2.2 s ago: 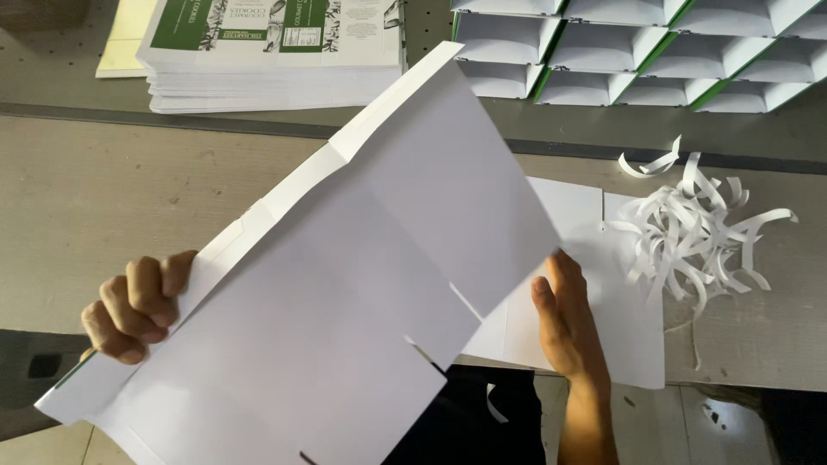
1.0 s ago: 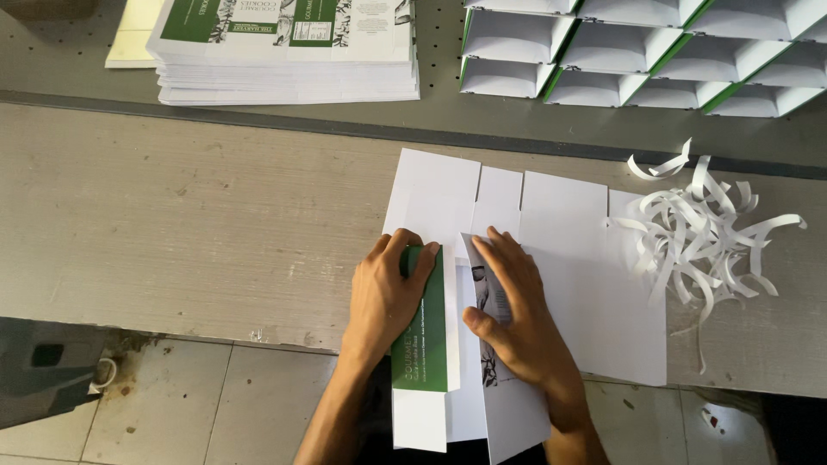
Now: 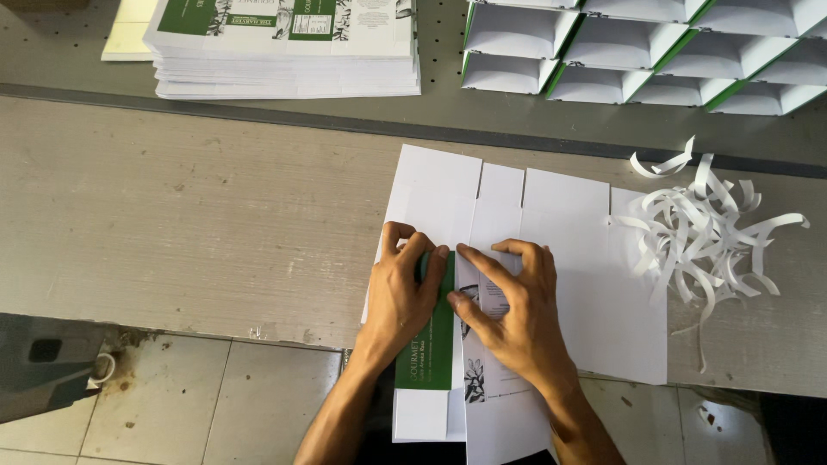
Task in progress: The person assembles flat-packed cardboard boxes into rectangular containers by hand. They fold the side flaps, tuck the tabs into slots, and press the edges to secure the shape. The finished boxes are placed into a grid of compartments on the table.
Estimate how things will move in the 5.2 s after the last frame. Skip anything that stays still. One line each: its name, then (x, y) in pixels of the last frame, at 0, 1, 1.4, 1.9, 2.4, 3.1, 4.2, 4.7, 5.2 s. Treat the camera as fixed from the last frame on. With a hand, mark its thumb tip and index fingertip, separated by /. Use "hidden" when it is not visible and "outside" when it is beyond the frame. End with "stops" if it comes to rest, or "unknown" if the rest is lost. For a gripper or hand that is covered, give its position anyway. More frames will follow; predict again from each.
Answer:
green and white printed cardboard box: (468, 349) (473, 351) (476, 352) (485, 321) (482, 322) (482, 322) (480, 319) (484, 323) (487, 325)
left hand: (445, 257)/(433, 269) (451, 260)/(439, 274) (463, 268)/(448, 278) (462, 277)/(452, 246) (456, 289)/(469, 240) (460, 288)/(466, 239) (458, 286)/(467, 239) (455, 287)/(461, 236) (463, 290)/(459, 231)
right hand: (454, 306)/(464, 258) (481, 280)/(471, 266) (473, 265)/(477, 277) (478, 224)/(482, 237) (498, 285)/(503, 237) (487, 290)/(501, 238) (464, 340)/(466, 288) (489, 303)/(471, 270) (482, 273)/(494, 220)

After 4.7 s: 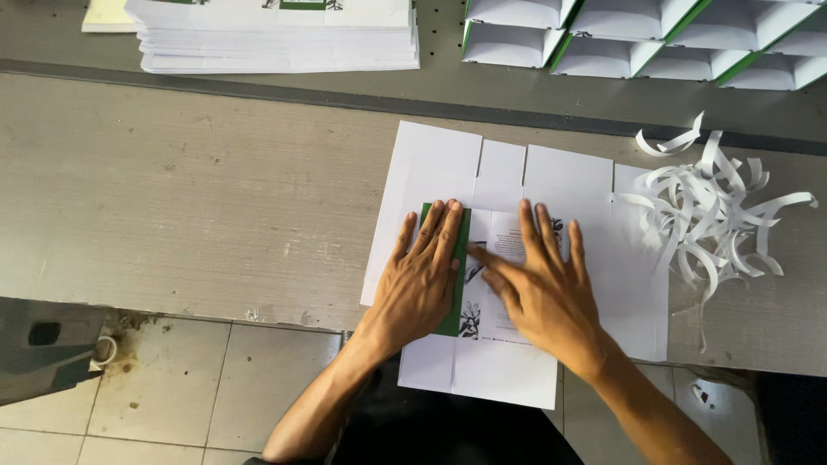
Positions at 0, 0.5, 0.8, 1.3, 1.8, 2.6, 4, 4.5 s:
green and white printed cardboard box: (482, 305) (485, 307) (480, 309) (469, 324) (448, 321) (560, 309) (520, 263) (539, 295)
left hand: (453, 269)/(460, 217) (461, 272)/(457, 212) (482, 268)/(457, 204) (465, 276)/(433, 222) (420, 268)/(418, 228) (511, 374)/(487, 302) (494, 368)/(468, 242) (456, 291)/(443, 264)
right hand: (487, 285)/(470, 252) (480, 254)/(494, 201) (529, 296)/(565, 242) (490, 324)/(533, 250) (538, 317)/(542, 266) (499, 340)/(540, 292) (484, 384)/(542, 360) (575, 374)/(574, 325)

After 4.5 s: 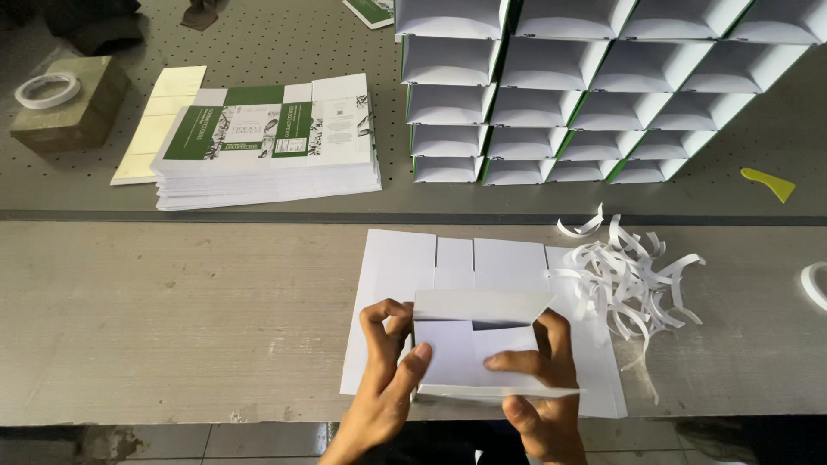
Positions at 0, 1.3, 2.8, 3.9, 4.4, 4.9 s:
green and white printed cardboard box: (481, 349) (480, 355) (438, 316) (417, 303) (423, 309) (479, 352)
left hand: (417, 356)/(405, 335) (450, 421)/(455, 394) (438, 364)/(463, 348) (441, 348)/(456, 334) (438, 364)/(458, 348) (460, 410)/(454, 373)
right hand: (514, 408)/(512, 372) (483, 407)/(481, 383) (465, 364)/(470, 358) (473, 349)/(466, 350) (508, 332)/(506, 337) (560, 360)/(548, 292)

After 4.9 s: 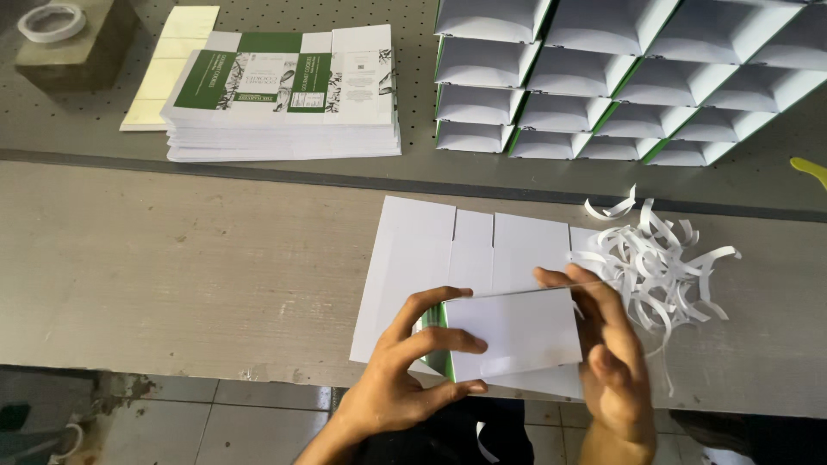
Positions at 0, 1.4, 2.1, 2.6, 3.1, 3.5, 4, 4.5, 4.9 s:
left hand: (481, 392)/(477, 353) (457, 329)/(446, 311) (456, 314)/(446, 301) (460, 312)/(444, 303) (457, 310)/(447, 303) (453, 310)/(448, 304) (434, 376)/(466, 297) (477, 376)/(492, 338) (476, 374)/(495, 370)
right hand: (591, 349)/(581, 276) (562, 340)/(547, 295) (560, 330)/(567, 304) (562, 329)/(568, 300) (550, 369)/(561, 317) (526, 378)/(527, 336) (534, 368)/(515, 337) (530, 373)/(512, 340) (541, 386)/(515, 345)

